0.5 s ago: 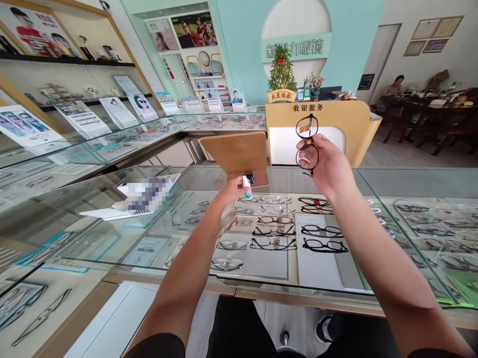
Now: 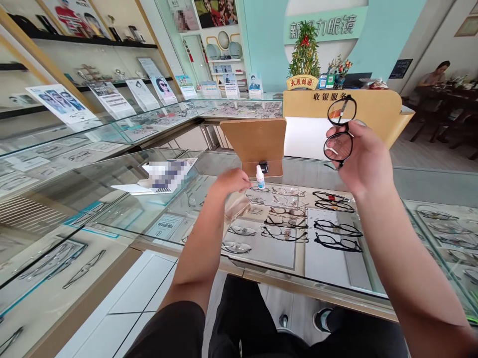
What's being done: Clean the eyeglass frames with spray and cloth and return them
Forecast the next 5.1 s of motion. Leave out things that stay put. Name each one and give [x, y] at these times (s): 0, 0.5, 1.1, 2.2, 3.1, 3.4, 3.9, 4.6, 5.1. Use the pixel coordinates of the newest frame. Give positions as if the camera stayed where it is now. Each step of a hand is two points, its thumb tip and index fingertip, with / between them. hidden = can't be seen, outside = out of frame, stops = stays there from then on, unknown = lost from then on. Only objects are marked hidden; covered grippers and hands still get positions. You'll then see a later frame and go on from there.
round black eyeglasses: [340, 129] [344, 127] [348, 126] [348, 124] [363, 120] [375, 112] [349, 127] [345, 123] [335, 126]
beige cleaning cloth: [238, 208] [238, 211] [238, 210] hidden [318, 155] [325, 142] [322, 147] [331, 145] [327, 151]
left hand: [252, 187]/[244, 190] [249, 211]/[243, 203] [249, 211]/[245, 205] unknown
right hand: [347, 116]/[343, 130] [353, 113]/[347, 128] [359, 110]/[350, 128] [361, 112]/[353, 130] [380, 107]/[363, 126] [393, 100]/[375, 117] [350, 120]/[345, 132] [340, 124]/[338, 137] [335, 128]/[333, 137]

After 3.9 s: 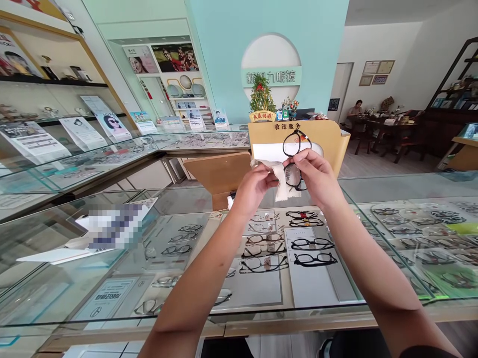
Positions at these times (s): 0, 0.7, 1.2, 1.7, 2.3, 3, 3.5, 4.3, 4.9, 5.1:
round black eyeglasses: [297, 160] [292, 158] [286, 161] [282, 162] [283, 161] [284, 161] [286, 158] [278, 156] [283, 163] [285, 164]
left hand: [272, 169]/[277, 173] [292, 179]/[280, 158] [289, 172]/[282, 180] [291, 178]/[286, 184] [293, 180]/[278, 186] [295, 176]/[290, 174] [295, 178]/[293, 170] [281, 167]/[277, 175] [283, 172]/[275, 182] [285, 174]/[277, 183]
right hand: [295, 155]/[295, 164] [288, 160]/[291, 168] [286, 162]/[287, 168] [285, 162]/[286, 170] [288, 161]/[291, 171] [289, 162]/[292, 171] [291, 160]/[293, 167] [282, 174]/[281, 176] [290, 179]/[286, 181] [287, 180]/[289, 183]

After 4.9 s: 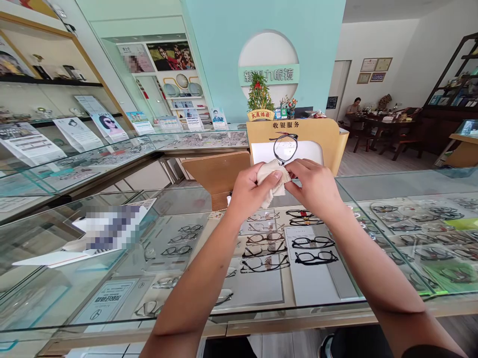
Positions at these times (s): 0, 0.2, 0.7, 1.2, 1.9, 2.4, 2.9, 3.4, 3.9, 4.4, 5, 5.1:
round black eyeglasses: [283, 161] [285, 163] [271, 152] [278, 154] [284, 164] [283, 161] [282, 160] [281, 156] [286, 160] [279, 176] [277, 179] [278, 181]
beige cleaning cloth: [273, 181] [273, 182] [269, 175] [273, 176] [271, 182] [273, 182] [274, 178] [277, 179] [279, 186] [258, 174] [265, 179] [265, 180]
left hand: [283, 171]/[275, 181] [285, 173]/[276, 182] [281, 167]/[276, 169] [278, 165]/[274, 178] [284, 176]/[273, 186] [286, 172]/[280, 182] [283, 169]/[279, 178] [286, 173]/[282, 173] [274, 165]/[279, 174] [250, 150]/[260, 161] [281, 172]/[275, 165] [281, 172]/[275, 167]
right hand: [290, 177]/[286, 180] [287, 179]/[289, 182] [289, 168]/[288, 174] [285, 166]/[284, 170] [288, 178]/[289, 185] [290, 174]/[291, 183] [287, 166]/[285, 170] [287, 160]/[287, 167] [289, 160]/[287, 165] [278, 175]/[280, 179] [276, 179]/[277, 184] [275, 182]/[275, 186]

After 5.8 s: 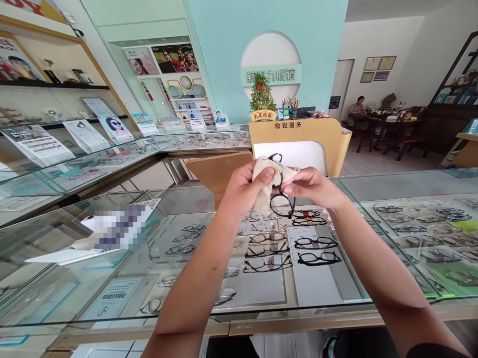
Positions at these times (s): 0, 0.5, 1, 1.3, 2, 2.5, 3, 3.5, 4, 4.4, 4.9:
round black eyeglasses: [279, 189] [280, 189] [279, 189] [280, 189] [279, 189] [282, 181] [282, 183] [279, 183] [295, 170] [295, 171] [298, 185]
beige cleaning cloth: [267, 183] [269, 183] [270, 182] [268, 184] [272, 181] [269, 182] [266, 181] [267, 181] [248, 175] [249, 180] [259, 186]
left hand: [276, 168]/[273, 176] [285, 177]/[280, 172] [283, 168]/[277, 175] [283, 175]/[279, 174] [274, 162]/[273, 178] [282, 176]/[277, 170] [270, 166]/[270, 176] [275, 169]/[272, 173] [247, 151]/[250, 160] [272, 173]/[262, 176] [294, 204]/[271, 168]
right hand: [282, 192]/[280, 192] [284, 191]/[282, 193] [280, 192]/[281, 195] [281, 191]/[281, 192] [278, 191]/[277, 191] [279, 181]/[281, 186] [278, 185]/[279, 187] [274, 188]/[275, 191] [298, 168]/[300, 175] [297, 171]/[301, 177] [296, 189]/[307, 197]

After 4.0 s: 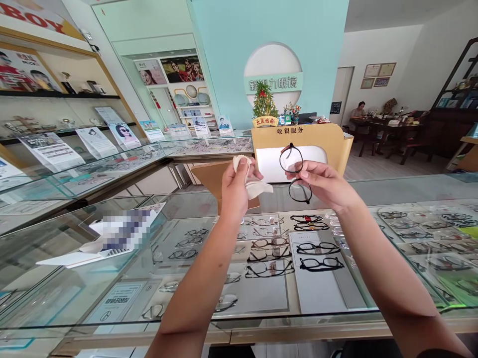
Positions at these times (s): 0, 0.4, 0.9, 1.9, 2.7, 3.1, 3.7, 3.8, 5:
round black eyeglasses: [296, 175] [296, 176] [300, 190] [286, 174] [281, 156] [282, 155] [281, 155] [282, 155] [280, 159]
beige cleaning cloth: [251, 180] [252, 185] [261, 190] [243, 185] [238, 180] [241, 181] [244, 179] stops
left hand: [250, 158]/[253, 166] [274, 178]/[265, 181] [296, 208]/[273, 174] [282, 187]/[247, 168] [269, 174]/[239, 155] [269, 172]/[240, 151] [270, 170]/[246, 156] [271, 170]/[247, 156] [274, 173]/[245, 151]
right hand: [299, 174]/[301, 180] [298, 176]/[302, 182] [297, 194]/[308, 202] [299, 192]/[303, 167] [296, 172]/[306, 147] [296, 172]/[308, 146] [298, 170]/[310, 142] [299, 170]/[311, 141] [290, 174]/[296, 157]

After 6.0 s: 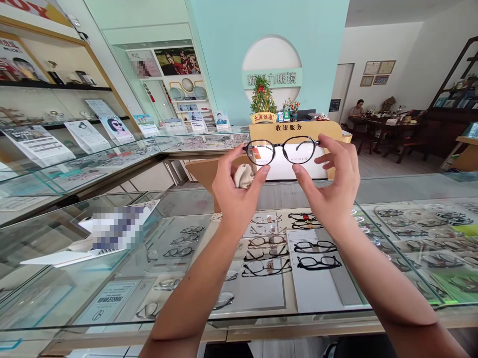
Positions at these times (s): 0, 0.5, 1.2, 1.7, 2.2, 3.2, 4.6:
round black eyeglasses: [279, 150] [278, 152] [277, 150] [275, 152] [274, 153] [278, 156] [296, 157]
beige cleaning cloth: [243, 176] [241, 178] [243, 175] [242, 174] [240, 177] [238, 176] [269, 206]
left hand: [267, 168]/[242, 148] [268, 170]/[239, 150] [267, 168]/[243, 147] [267, 167]/[240, 147] [268, 168]/[236, 145] [270, 171]/[239, 149] [282, 164]/[282, 178]
right hand: [297, 168]/[315, 138] [294, 167]/[305, 142] [294, 169]/[311, 142] [292, 169]/[307, 142] [304, 162]/[308, 144] [317, 154]/[311, 148] [295, 176]/[294, 174]

